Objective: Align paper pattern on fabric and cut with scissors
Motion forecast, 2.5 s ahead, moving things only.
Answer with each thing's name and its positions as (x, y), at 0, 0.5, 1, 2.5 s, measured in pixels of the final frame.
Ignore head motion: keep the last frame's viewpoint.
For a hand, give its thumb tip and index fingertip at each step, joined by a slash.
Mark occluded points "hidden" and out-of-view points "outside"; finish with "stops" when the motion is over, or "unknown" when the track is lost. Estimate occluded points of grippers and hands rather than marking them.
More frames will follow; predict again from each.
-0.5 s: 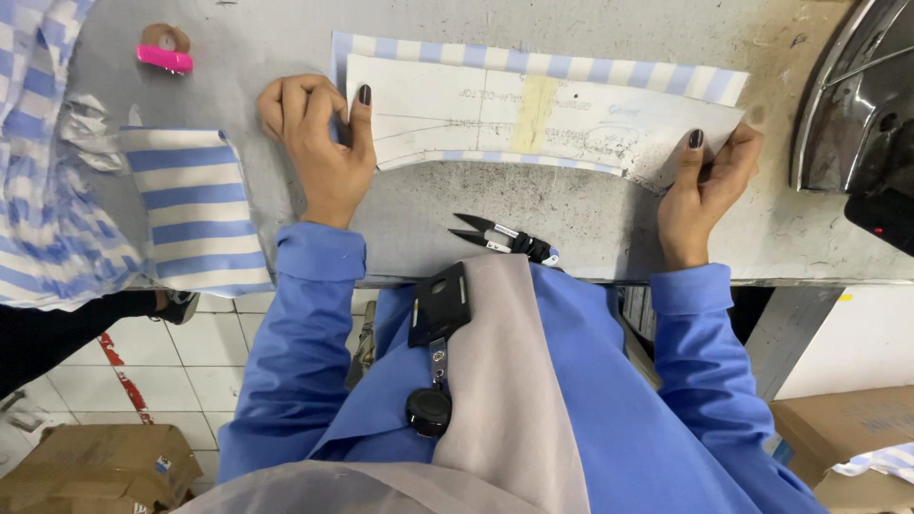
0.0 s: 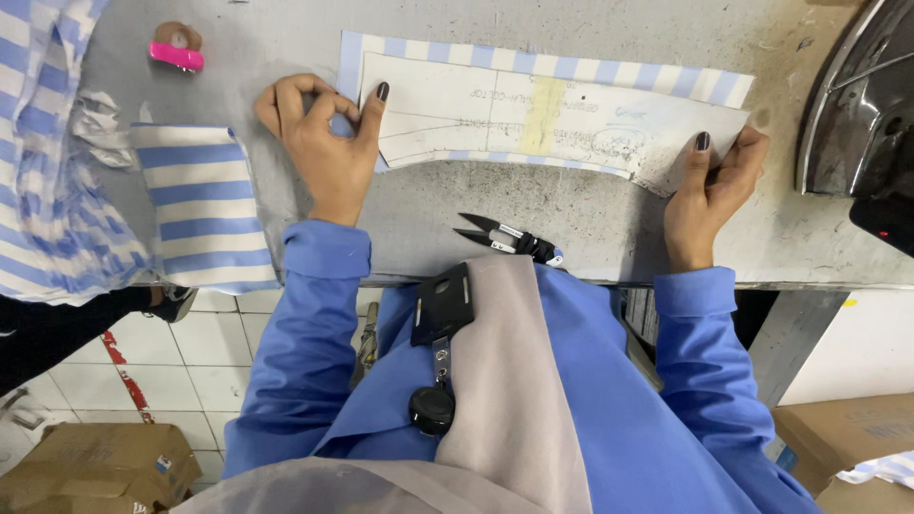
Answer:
white paper collar pattern: (550, 117) (550, 119) (552, 119) (421, 270)
blue-and-white striped fabric collar piece: (547, 69) (547, 69) (547, 69) (354, 157)
left hand: (383, 88)/(354, 124) (389, 87)/(360, 123) (400, 86)/(362, 121) outside
right hand: (709, 138)/(719, 147) (715, 149)/(732, 144) (715, 141)/(731, 141) (399, 201)/(393, 194)

